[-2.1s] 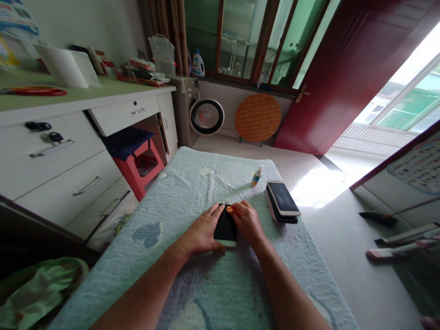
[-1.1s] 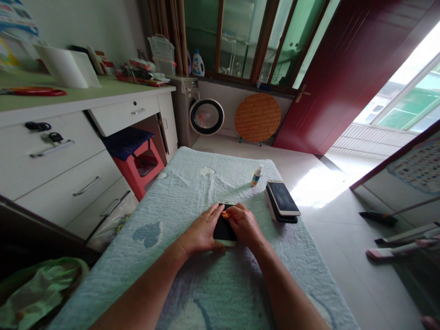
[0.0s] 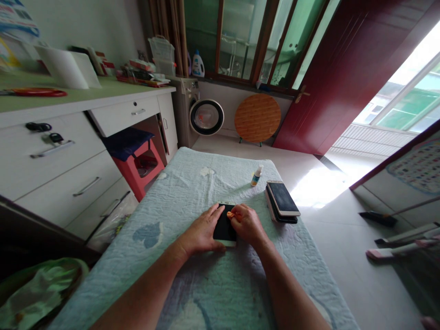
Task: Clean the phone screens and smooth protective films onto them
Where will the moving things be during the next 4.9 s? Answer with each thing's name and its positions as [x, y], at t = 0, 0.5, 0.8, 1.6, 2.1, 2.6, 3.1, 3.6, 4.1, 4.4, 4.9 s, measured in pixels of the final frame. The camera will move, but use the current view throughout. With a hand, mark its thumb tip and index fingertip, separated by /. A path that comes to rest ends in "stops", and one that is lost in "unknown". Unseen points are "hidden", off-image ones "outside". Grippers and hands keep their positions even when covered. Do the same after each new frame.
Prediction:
small orange cloth: [230, 214] [226, 222] [224, 220] [228, 217] [223, 221] stops
right hand: [232, 216]/[231, 217] [229, 222]/[228, 225] [226, 221]/[225, 224] [230, 218]/[228, 222] [225, 221]/[225, 224] stops

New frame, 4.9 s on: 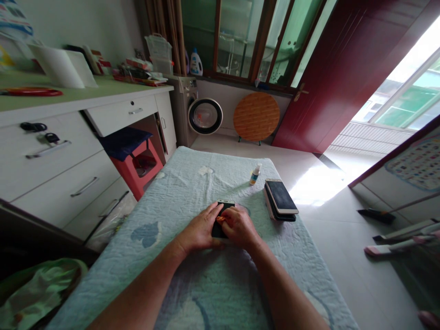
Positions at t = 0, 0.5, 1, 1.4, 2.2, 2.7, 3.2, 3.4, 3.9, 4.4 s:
small orange cloth: [220, 219] [221, 218] [221, 222] [222, 217] [233, 201] [225, 226] [236, 212] [230, 214] [233, 203] [218, 199]
right hand: [223, 220]/[222, 224] [223, 220]/[222, 224] [223, 223]/[222, 227] [224, 218]/[224, 222] [234, 202]/[233, 204] [227, 226]/[223, 228] [237, 212]/[237, 216] [231, 213]/[232, 216] [235, 202]/[235, 206] [220, 199]/[217, 202]

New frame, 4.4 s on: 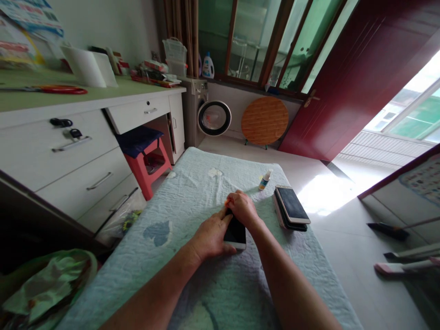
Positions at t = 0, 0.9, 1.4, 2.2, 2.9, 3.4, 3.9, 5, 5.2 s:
small orange cloth: [228, 203] [229, 202] [236, 204] [228, 201] [236, 201] [228, 201] [233, 201] [240, 199] [239, 199]
right hand: [230, 202]/[227, 205] [230, 202]/[227, 205] [238, 202]/[235, 205] [229, 201]/[226, 205] [238, 200]/[235, 203] [229, 202]/[225, 202] [234, 200]/[232, 202] [240, 200]/[239, 202] [240, 200]/[239, 202]

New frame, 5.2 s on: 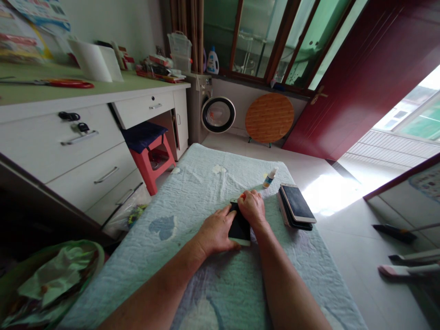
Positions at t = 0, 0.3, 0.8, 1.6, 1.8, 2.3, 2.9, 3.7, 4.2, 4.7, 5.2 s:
small orange cloth: [243, 196] [244, 196] [245, 195] [233, 197] [236, 197] [243, 197] [236, 197] [233, 196] [242, 197] [249, 197] [242, 198]
right hand: [244, 198]/[243, 199] [244, 198]/[244, 199] [246, 196]/[244, 198] [233, 197]/[231, 198] [236, 196]/[234, 198] [244, 198]/[242, 199] [236, 197]/[233, 198] [234, 197]/[230, 198] [243, 199]/[241, 199] [250, 199]/[248, 201] [243, 199]/[241, 200]

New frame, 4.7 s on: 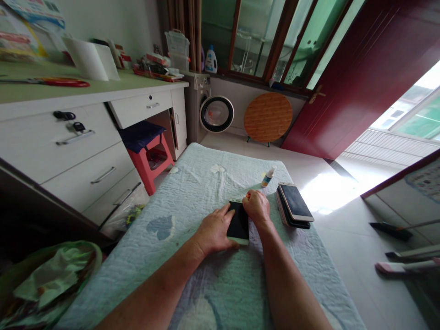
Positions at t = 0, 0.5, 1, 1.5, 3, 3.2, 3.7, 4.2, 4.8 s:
small orange cloth: [247, 196] [241, 197] [243, 198] [235, 198] [234, 197] [232, 198] [231, 207] [233, 198] [232, 199]
left hand: [238, 249]/[236, 212] [240, 249]/[238, 214] [240, 248]/[238, 213] [241, 247]/[241, 212] [240, 247]/[237, 216] [242, 247]/[238, 214] [240, 247]/[236, 217] [240, 247]/[235, 224] [242, 246]/[235, 224]
right hand: [249, 198]/[247, 200] [242, 198]/[240, 200] [244, 200]/[242, 199] [236, 198]/[233, 200] [235, 197]/[232, 198] [233, 198]/[231, 200] [234, 208]/[228, 210] [235, 198]/[230, 199] [235, 198]/[231, 199]

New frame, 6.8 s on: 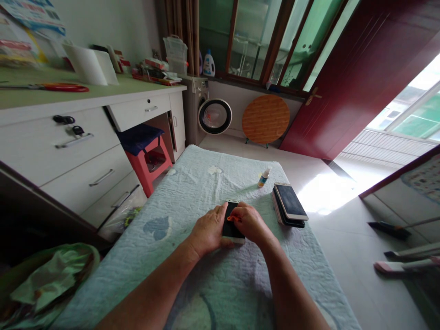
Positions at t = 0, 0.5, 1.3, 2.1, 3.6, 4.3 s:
small orange cloth: [232, 218] [230, 204] [225, 236] [226, 222] [231, 237] [226, 235]
left hand: [233, 246]/[230, 207] [232, 245]/[227, 209] [225, 246]/[228, 208] [227, 248]/[228, 208] [225, 242]/[230, 211] [229, 244]/[229, 209]
right hand: [233, 218]/[231, 222] [233, 204]/[231, 207] [224, 241]/[227, 245] [226, 221]/[223, 227] [232, 238]/[230, 241] [226, 238]/[226, 240]

